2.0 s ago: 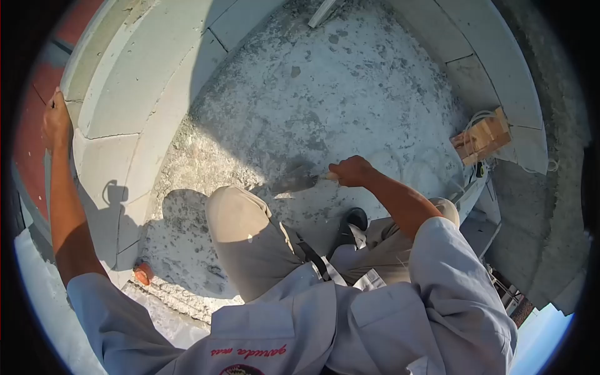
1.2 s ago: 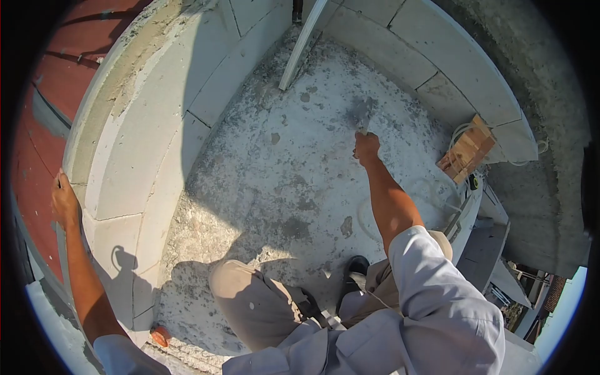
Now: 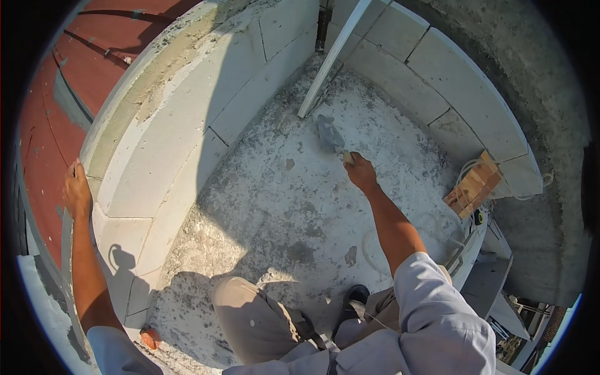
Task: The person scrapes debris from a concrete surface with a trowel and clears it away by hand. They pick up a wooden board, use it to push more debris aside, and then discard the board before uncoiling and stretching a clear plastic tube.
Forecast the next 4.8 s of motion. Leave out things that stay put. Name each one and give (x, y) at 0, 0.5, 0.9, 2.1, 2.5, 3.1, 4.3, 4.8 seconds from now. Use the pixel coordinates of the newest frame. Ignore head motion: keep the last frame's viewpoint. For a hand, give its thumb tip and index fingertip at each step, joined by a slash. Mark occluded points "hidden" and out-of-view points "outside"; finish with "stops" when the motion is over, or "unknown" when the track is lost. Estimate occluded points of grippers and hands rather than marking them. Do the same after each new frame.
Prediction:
pointed trowel with wooden handle: (334, 142) (346, 121) (431, 187) hidden hidden (366, 241) (230, 157) (161, 124)
right hand: (350, 161)/(354, 153) (355, 137)/(358, 136) (415, 183)/(413, 185) unknown

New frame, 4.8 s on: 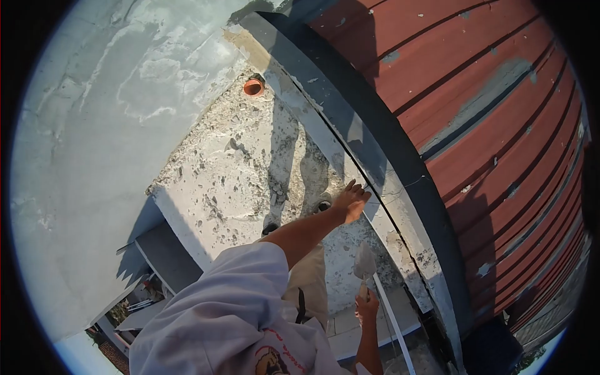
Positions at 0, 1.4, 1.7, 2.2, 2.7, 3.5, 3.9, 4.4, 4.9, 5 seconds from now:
pointed trowel with wooden handle: (365, 270) (277, 197) (272, 167) (242, 144) (237, 150) (274, 172) (270, 161) (321, 164) (288, 182) (273, 200)
pile of grey concrete debris: (281, 195) (281, 195) (281, 195) (281, 195) (281, 195) (256, 192) (248, 195) stops
left hand: (359, 206)/(366, 197) (254, 309)/(251, 308) (249, 267)/(242, 260) (252, 215)/(248, 206) (239, 204)/(234, 196) (222, 180)/(218, 175) (230, 176)/(226, 171) (236, 174)/(232, 167) stops
right hand: (358, 296)/(364, 289) (291, 230)/(298, 222) (281, 185)/(286, 179) (251, 157)/(256, 153) (248, 166)/(252, 161) (287, 183)/(290, 176) (283, 171)/(286, 164) (316, 182)/(322, 177) (289, 206)/(292, 204) (280, 216)/(284, 212)

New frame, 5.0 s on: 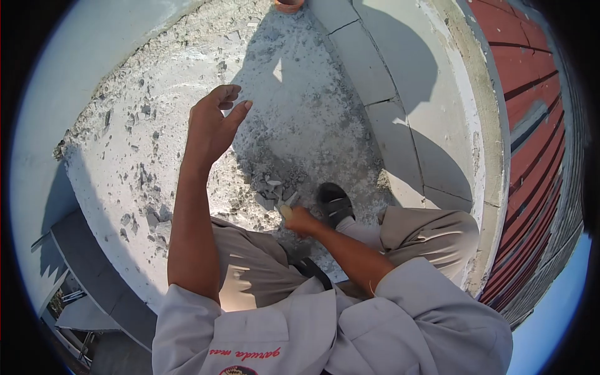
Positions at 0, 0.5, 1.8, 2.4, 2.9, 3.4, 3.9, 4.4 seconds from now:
pointed trowel with wooden handle: (274, 190) (306, 149) (363, 149) (314, 166) (269, 142) (308, 28) (315, 51) (243, 52)
pile of grey concrete debris: (270, 183) (160, 218) stops
left hand: (247, 103)/(235, 89) (239, 107)/(227, 95) (237, 106)/(225, 94) (207, 110)/(195, 100) (195, 122)/(182, 111) (152, 195)/(149, 186) (157, 278)/(154, 272) (154, 276)/(152, 271)
right hand: (289, 221)/(292, 214) (312, 184)/(317, 182) (347, 184)/(348, 182) (294, 205)/(302, 202) (263, 189)/(272, 185) (344, 52)/(348, 41) (302, 77)/(313, 74) (254, 80)/(259, 68)

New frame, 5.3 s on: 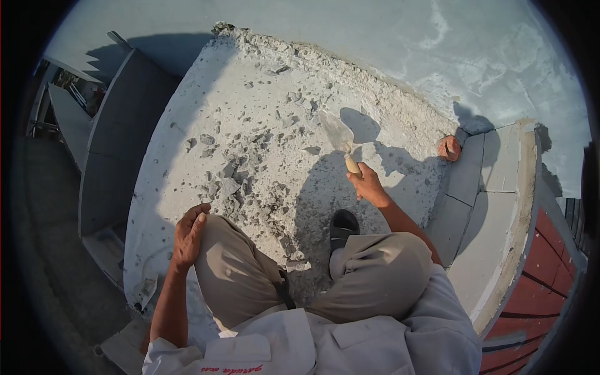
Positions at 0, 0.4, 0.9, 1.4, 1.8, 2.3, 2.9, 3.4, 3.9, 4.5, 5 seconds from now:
pointed trowel with wooden handle: (343, 142) (345, 131) (331, 139) (287, 168) (328, 157) (308, 126) (309, 129) (273, 196) (204, 218) (254, 182) (176, 172)
pile of grey concrete debris: (239, 180) (239, 180) (225, 164) (226, 156) (226, 156) (226, 156) (226, 156) (226, 156) (226, 156) (226, 156) (174, 152)
left hand: (200, 213)/(206, 206) (263, 241)/(262, 221) (224, 201)/(217, 183) (266, 235)/(266, 219) (256, 233)/(246, 215) (257, 233)/(246, 216) (261, 227)/(247, 211) (268, 233)/(263, 230) (189, 236)/(185, 237) (239, 203)/(234, 200) (183, 187)/(185, 192)
right hand: (350, 175)/(354, 170) (375, 151)/(378, 136) (359, 162)/(363, 149) (300, 198)/(309, 188) (326, 190)/(334, 184) (309, 150)/(316, 138) (305, 165)/(315, 147) (283, 216)/(284, 208) (311, 185)/(311, 175) (379, 188)/(372, 165) (394, 199)/(391, 176)

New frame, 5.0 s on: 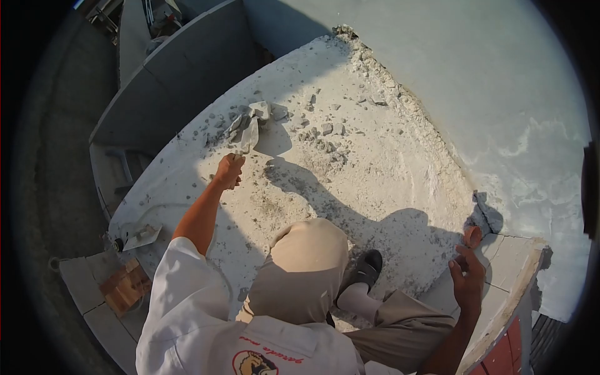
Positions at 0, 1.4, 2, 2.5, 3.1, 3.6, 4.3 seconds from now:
pointed trowel with wooden handle: (247, 142) (275, 200) (297, 200) (284, 203) (254, 214) stops
pile of grey concrete debris: (251, 120) (238, 120) stops
left hand: (248, 161)/(246, 166) (254, 213)/(248, 213) (276, 222)/(271, 216) (260, 239)/(258, 237) (235, 256)/(232, 246) (180, 242)/(176, 239) (117, 281)/(111, 272)
right hand: (453, 265)/(458, 249) (447, 256)/(452, 239) (440, 244)/(440, 220) (383, 177)/(376, 154) (473, 56)/(476, 39) (472, 64)/(474, 43) (280, 47)/(253, 30)

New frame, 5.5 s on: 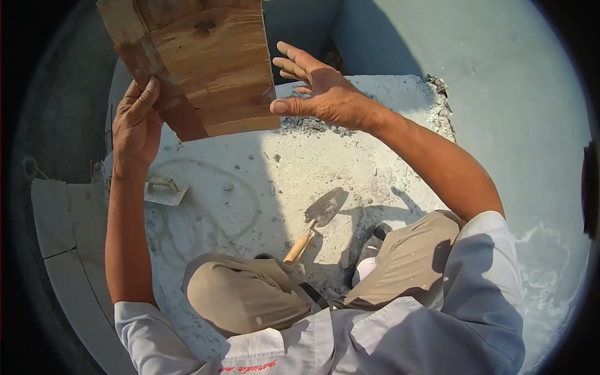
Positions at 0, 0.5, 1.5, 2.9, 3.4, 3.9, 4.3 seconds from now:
brown wooden board: (202, 61) (466, 153) (434, 157) (379, 141) (321, 69) (402, 229) (378, 216)
pile of grey concrete debris: (314, 127) (314, 127) (314, 127) (330, 111) (294, 65) hidden hidden
left hand: (151, 82)/(162, 70) (265, 123)/(260, 112) (276, 151)/(250, 131) (263, 163)/(223, 140) (262, 163)/(223, 139) (263, 160)/(225, 137) (261, 162)/(228, 142)
right hand: (277, 115)/(286, 65) (463, 167)/(464, 162) (438, 168)/(438, 166) (387, 152)/(388, 150) (322, 74)/(326, 76) (393, 235)/(396, 230) (367, 226)/(379, 219)

